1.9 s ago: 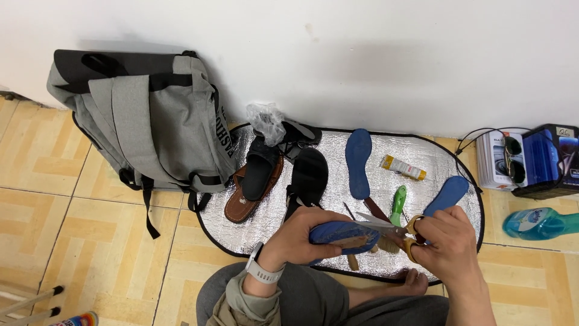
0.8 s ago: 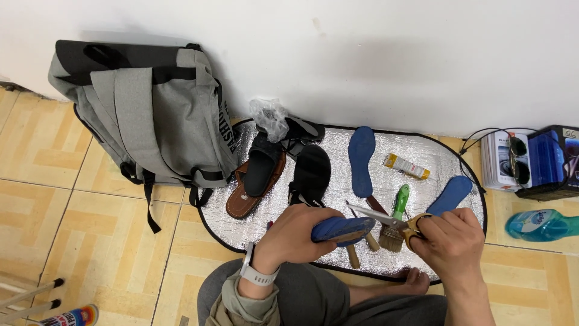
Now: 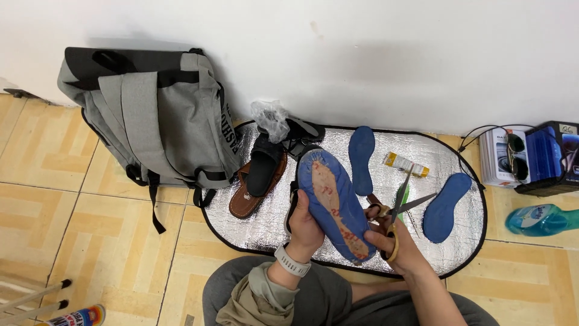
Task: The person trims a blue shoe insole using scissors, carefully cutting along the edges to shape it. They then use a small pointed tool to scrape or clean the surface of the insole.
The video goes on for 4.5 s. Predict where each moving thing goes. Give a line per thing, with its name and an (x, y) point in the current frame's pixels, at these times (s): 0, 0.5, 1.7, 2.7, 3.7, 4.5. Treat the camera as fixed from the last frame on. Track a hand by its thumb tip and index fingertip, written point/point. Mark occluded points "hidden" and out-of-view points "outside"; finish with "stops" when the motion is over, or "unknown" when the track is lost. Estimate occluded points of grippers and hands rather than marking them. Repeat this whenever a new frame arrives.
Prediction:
blue shoe with worn tan underside: (333, 205) (351, 221) (327, 212) stops
gold-handled scissors: (394, 214) (394, 214) (361, 246) (363, 241) (363, 240) (358, 241)
left hand: (300, 193)/(323, 177) (327, 224)/(340, 174) (299, 214)/(311, 169) (302, 212)/(310, 168) (304, 211)/(311, 169) (312, 211)/(316, 171)
right hand: (365, 239)/(370, 218) (389, 235)/(366, 226) (354, 250)/(375, 248) (351, 255)/(379, 250) (370, 248)/(375, 243) (348, 249)/(372, 252)

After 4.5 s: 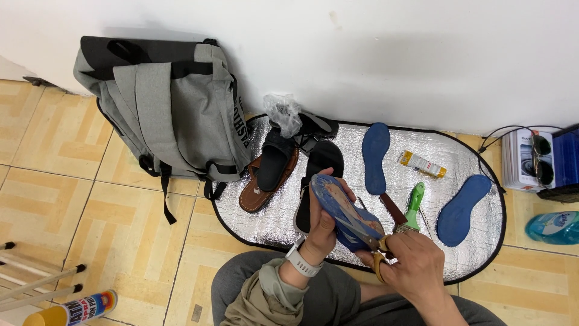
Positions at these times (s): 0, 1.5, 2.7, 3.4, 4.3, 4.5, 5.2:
blue shoe with worn tan underside: (346, 212) (350, 213) (356, 213) (357, 212) (353, 213) stops
left hand: (327, 212)/(332, 170) (340, 214)/(338, 172) (351, 223)/(342, 174) (358, 227)/(346, 177) (363, 232)/(350, 180) (363, 236)/(348, 180) (365, 239)/(351, 183)

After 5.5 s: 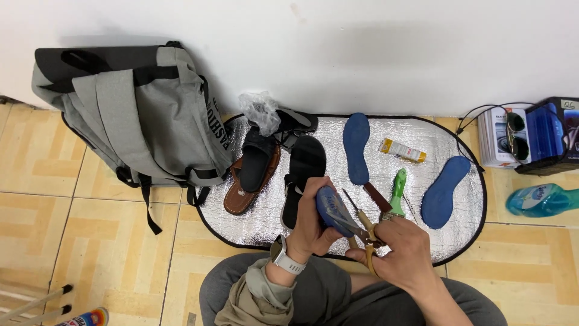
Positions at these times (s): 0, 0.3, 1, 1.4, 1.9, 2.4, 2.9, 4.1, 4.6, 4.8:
blue shoe with worn tan underside: (333, 211) (334, 210) (337, 211) (330, 232) (316, 247) (312, 252) (311, 253) (320, 250) (315, 253) (315, 255)
gold-handled scissors: (364, 235) (398, 232) (368, 234) (354, 223) (331, 213) (332, 209) (337, 210) (344, 207) (353, 214) (361, 214)
left hand: (345, 232)/(330, 177) (345, 230)/(331, 177) (344, 230)/(335, 176) (322, 238)/(345, 175) (308, 231)/(346, 205) (309, 236)/(353, 208) (319, 244)/(355, 198) (310, 246)/(355, 209) (300, 241)/(348, 217) (298, 241)/(349, 223)
right hand: (346, 252)/(378, 248) (345, 251)/(375, 247) (352, 243)/(380, 242) (373, 224)/(389, 221) (379, 208)/(393, 201) (392, 212)/(397, 207) (383, 208)/(396, 208) (369, 214)/(394, 213) (379, 213)/(398, 216) (399, 217)/(400, 214)

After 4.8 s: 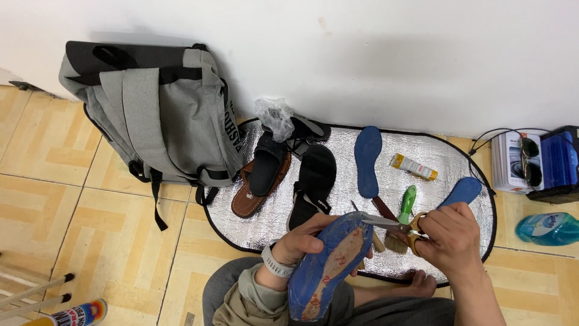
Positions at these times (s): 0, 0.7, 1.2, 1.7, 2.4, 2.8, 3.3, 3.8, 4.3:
blue shoe with worn tan underside: (330, 264) (332, 269) (331, 269) (331, 269) (330, 268) (329, 219) (334, 229) (334, 230) (326, 236)
gold-handled scissors: (402, 227) (412, 228) (412, 231) (412, 230) (410, 227) (410, 200) (404, 205) (396, 188) (396, 188)
thin awl with wooden handle: (360, 265) (360, 265) (360, 265) (360, 265) (360, 265) (360, 265) (360, 265) (360, 265) (371, 213)
left hand: (315, 249)/(365, 235) (319, 247)/(373, 238) (319, 245)/(369, 240) (321, 249)/(362, 243) (321, 246)/(370, 236) (322, 206)/(346, 187) (333, 211)/(349, 189) (336, 207)/(351, 193) (308, 197)/(349, 195)
right hand: (413, 234)/(415, 231) (424, 224)/(428, 230) (413, 230)/(425, 229) (415, 226)/(424, 230) (420, 225)/(423, 226) (415, 214)/(425, 214) (398, 218)/(410, 222) (364, 227)/(372, 229) (378, 199)/(368, 200)

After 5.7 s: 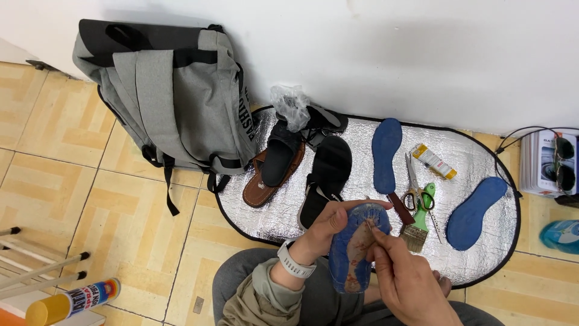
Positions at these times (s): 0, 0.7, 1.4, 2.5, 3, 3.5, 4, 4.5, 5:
blue shoe with worn tan underside: (356, 246) (359, 249) (361, 240) (365, 223) (368, 239) stops
thin awl with wooden handle: (375, 232) (376, 230) (373, 225) (361, 236) (394, 225) (382, 224) (377, 225) (378, 226) (369, 226)
left hand: (344, 211)/(386, 206) (342, 204)/(388, 210) (336, 202)/(383, 201) (345, 228)/(365, 194) (338, 216)/(372, 194) stops
right hand: (380, 258)/(375, 235) (374, 252)/(372, 235) (369, 254)/(367, 224) (356, 257)/(350, 240) (387, 240)/(384, 224) (381, 251)/(372, 225) (378, 250)/(370, 228) (378, 245)/(374, 227) (372, 246)/(364, 226)

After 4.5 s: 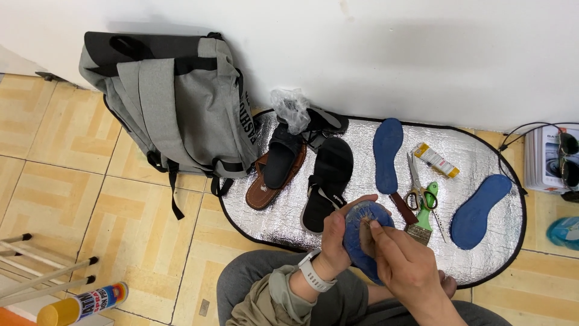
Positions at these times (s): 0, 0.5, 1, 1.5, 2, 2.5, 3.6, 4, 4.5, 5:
blue shoe with worn tan underside: (365, 237) (364, 237) (362, 237) (364, 237) (363, 236) (364, 237) (372, 257) (375, 258) (360, 259) (361, 258)
thin awl with wooden handle: (372, 223) (365, 223) (368, 222) (368, 222) (368, 220) (367, 221) (425, 242) (430, 272) (414, 255) (412, 254)
left hand: (337, 216)/(376, 197) (336, 215)/(375, 196) (335, 215)/(372, 195) (336, 214)/(375, 195) (336, 212)/(375, 195) (339, 212)/(375, 196) (366, 246)/(375, 219) (377, 264)/(392, 220) (361, 265)/(383, 217) (362, 265)/(384, 217)
right hand: (377, 244)/(373, 226) (372, 245)/(363, 225) (376, 244)/(369, 224) (375, 245)/(368, 224) (376, 242)/(369, 224) (377, 247)/(366, 223) (393, 240)/(409, 211) (433, 228)/(421, 219) (413, 259)/(410, 249) (415, 255)/(417, 245)

